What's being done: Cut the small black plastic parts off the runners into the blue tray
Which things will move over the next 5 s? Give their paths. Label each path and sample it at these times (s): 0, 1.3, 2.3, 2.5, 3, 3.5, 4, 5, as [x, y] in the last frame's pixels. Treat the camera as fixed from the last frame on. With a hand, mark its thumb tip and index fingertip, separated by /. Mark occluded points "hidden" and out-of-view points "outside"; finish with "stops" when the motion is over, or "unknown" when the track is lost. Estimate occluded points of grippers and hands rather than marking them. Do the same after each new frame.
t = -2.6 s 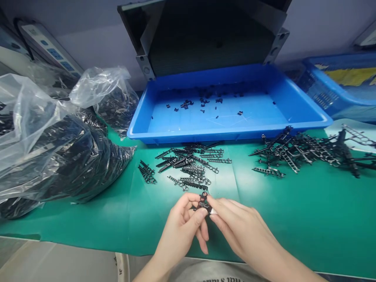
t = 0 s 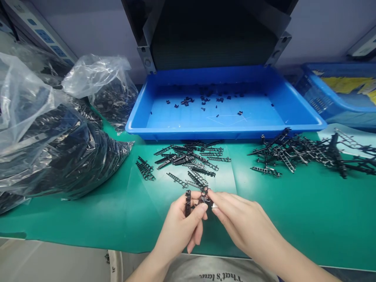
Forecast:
white-handled knife: [214, 206] [212, 185] [208, 209] [208, 210] [206, 212] [206, 212] [212, 193] [225, 192]
bunch of black plastic parts: [188, 203] [174, 204] [179, 207] [180, 208] [179, 210] [181, 211] [175, 208] [184, 206]
black ladder-shaped plastic part: hidden [194, 182] [199, 200] [199, 200] [197, 201] [197, 203] hidden hidden
black ladder-shaped plastic part: hidden hidden [194, 183] [194, 183] [194, 183] [194, 183] [194, 183] [202, 195]
left hand: [205, 201]/[204, 211] [185, 196]/[185, 200] [197, 202]/[198, 201] [197, 202]/[198, 204] [198, 203]/[197, 206] [198, 204]/[197, 208] [188, 198]/[188, 210] [200, 201]/[204, 200]
right hand: [216, 207]/[203, 194] [207, 188]/[205, 185] [211, 211]/[197, 195] [210, 211]/[196, 195] [209, 213]/[195, 197] [210, 214]/[196, 199] [207, 195]/[202, 182] [213, 193]/[205, 190]

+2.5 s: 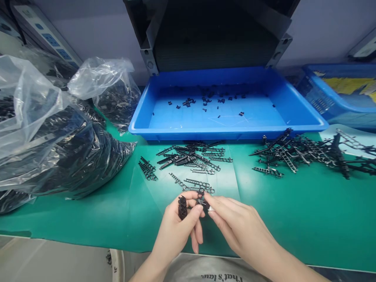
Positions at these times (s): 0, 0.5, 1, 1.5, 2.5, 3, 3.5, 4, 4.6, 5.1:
white-handled knife: [211, 209] [209, 211] [209, 211] [214, 193] [227, 192] [212, 208] [209, 210] [216, 202] [223, 201] [213, 207]
bunch of black plastic parts: [183, 208] [182, 210] [184, 211] [178, 207] [187, 205] [183, 205] [183, 207] [180, 207] [192, 203] [187, 202]
black ladder-shaped plastic part: [197, 183] [197, 183] [197, 183] [197, 183] [205, 195] [203, 200] [200, 200] hidden hidden hidden
black ladder-shaped plastic part: hidden [199, 190] [199, 190] [199, 190] [199, 190] [199, 190] [199, 190] [199, 190] [210, 203] [205, 200]
left hand: [200, 201]/[201, 203] [201, 202]/[199, 206] [201, 203]/[200, 208] [190, 197]/[191, 209] [203, 200]/[206, 200] [199, 198]/[202, 198] [201, 202]/[200, 202] [195, 199]/[194, 203] [209, 205]/[203, 202] [206, 202]/[202, 203]
right hand: [213, 211]/[199, 195] [212, 213]/[198, 197] [213, 213]/[199, 199] [209, 195]/[205, 182] [216, 192]/[207, 190] [215, 210]/[202, 196] [213, 211]/[200, 196] [214, 203]/[207, 188] [218, 198]/[207, 196] [215, 209]/[201, 197]

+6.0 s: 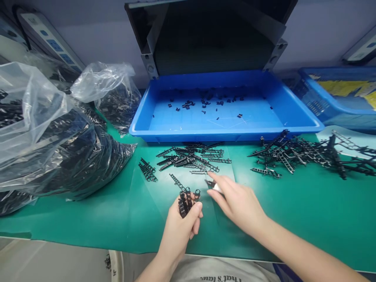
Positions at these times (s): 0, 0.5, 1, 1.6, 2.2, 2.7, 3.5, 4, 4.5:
white-handled knife: [216, 187] [218, 186] [221, 195] [210, 207] [195, 190] [202, 193] [205, 205] stops
bunch of black plastic parts: [186, 203] [169, 197] [185, 201] [186, 203] [152, 203] [162, 203] [182, 207] stops
black ladder-shaped plastic part: [201, 172] [200, 189] [201, 196] [203, 200] hidden hidden hidden hidden hidden
black ladder-shaped plastic part: [177, 182] [177, 182] [177, 182] [177, 182] [177, 182] [185, 212] [195, 200] stops
left hand: [200, 199]/[198, 211] [186, 193]/[183, 202] [204, 200]/[200, 197] [204, 202]/[200, 198] [170, 195]/[167, 192] [179, 201]/[171, 203] [199, 204]/[195, 199] [196, 205]/[192, 199] [196, 205]/[192, 201]
right hand: [210, 188]/[207, 177] [212, 187]/[208, 186] [215, 199]/[205, 186] [213, 207]/[202, 196] [186, 197]/[188, 185] [195, 197]/[198, 203] [207, 207]/[195, 197] stops

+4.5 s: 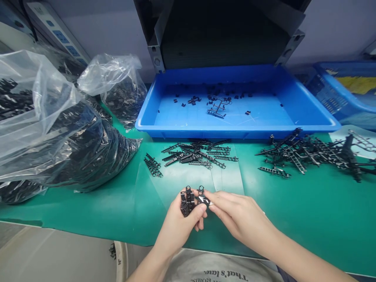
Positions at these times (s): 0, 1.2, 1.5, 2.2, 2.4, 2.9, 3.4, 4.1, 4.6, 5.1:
white-handled knife: [211, 204] [228, 164] [245, 188] [224, 202] [222, 205] [221, 207] [216, 169] [229, 187] [220, 200] [217, 201]
bunch of black plastic parts: hidden [215, 162] [223, 190] [213, 195] [213, 197] [211, 198] [191, 194] [201, 199] [196, 199] [194, 200]
black ladder-shaped plastic part: hidden hidden hidden hidden hidden hidden hidden [218, 188] [210, 193] [208, 193]
right hand: [214, 204]/[201, 196] [223, 165]/[224, 167] [234, 189]/[232, 190] [229, 204]/[211, 190] [228, 206]/[210, 190] [226, 208]/[209, 193] [213, 172]/[210, 164] [225, 193]/[215, 182] [224, 202]/[209, 189] [222, 202]/[206, 189]

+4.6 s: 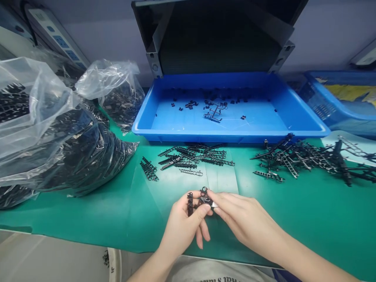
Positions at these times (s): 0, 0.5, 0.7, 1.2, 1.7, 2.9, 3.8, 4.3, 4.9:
white-handled knife: [214, 205] [211, 206] [209, 205] [203, 205] [203, 173] [203, 205] [209, 172] [208, 180] [208, 202]
bunch of black plastic parts: [190, 204] [188, 205] [186, 205] [182, 204] [174, 207] [180, 205] [181, 203] [172, 203] [182, 202]
black ladder-shaped plastic part: [204, 197] [202, 197] [200, 198] [195, 196] hidden hidden hidden hidden hidden
black ladder-shaped plastic part: [192, 172] [192, 172] [192, 172] [192, 172] [190, 172] [195, 197] hidden hidden hidden
black ladder-shaped plastic part: hidden hidden hidden hidden hidden hidden hidden [192, 191] [198, 197]
left hand: [208, 201]/[206, 199] [206, 200]/[204, 201] [204, 200]/[201, 203] [199, 197]/[197, 204] [187, 197]/[184, 215] [196, 200]/[195, 203] [191, 198]/[191, 195] [180, 195]/[184, 185] [200, 199]/[199, 207]
right hand: [218, 207]/[204, 194] [216, 207]/[201, 194] [214, 206]/[198, 193] [208, 206]/[194, 194] [201, 176]/[198, 170] [207, 206]/[194, 193] [201, 176]/[198, 164] [202, 185]/[201, 184] [211, 204]/[195, 191]

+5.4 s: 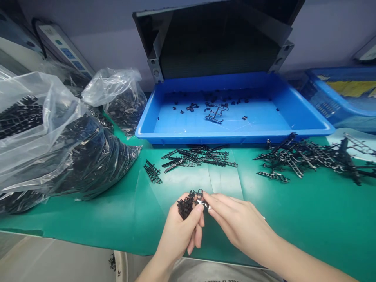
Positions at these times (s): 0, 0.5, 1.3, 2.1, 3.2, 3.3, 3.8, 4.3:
white-handled knife: [209, 208] [228, 173] [234, 194] [218, 207] [230, 184] [230, 193] [230, 198] [231, 199]
bunch of black plastic parts: [186, 206] [185, 201] [198, 202] [192, 204] [182, 193] [187, 195] [196, 204] [201, 208]
black ladder-shaped plastic part: hidden hidden [219, 196] [209, 198] hidden hidden hidden hidden
black ladder-shaped plastic part: hidden hidden [215, 166] [215, 166] [216, 197] [215, 206] [211, 198] [217, 210]
left hand: [203, 202]/[201, 219] [198, 198]/[198, 207] [219, 204]/[216, 203] [210, 201]/[208, 201] [194, 188]/[197, 199] [200, 189]/[199, 200] [213, 202]/[210, 199] [220, 209]/[218, 210]
right hand: [214, 206]/[199, 194] [222, 178]/[222, 163] [227, 198]/[217, 190] [222, 208]/[209, 196] [224, 187]/[219, 184] [224, 196]/[217, 192] [224, 199]/[213, 187] [218, 200]/[216, 201]

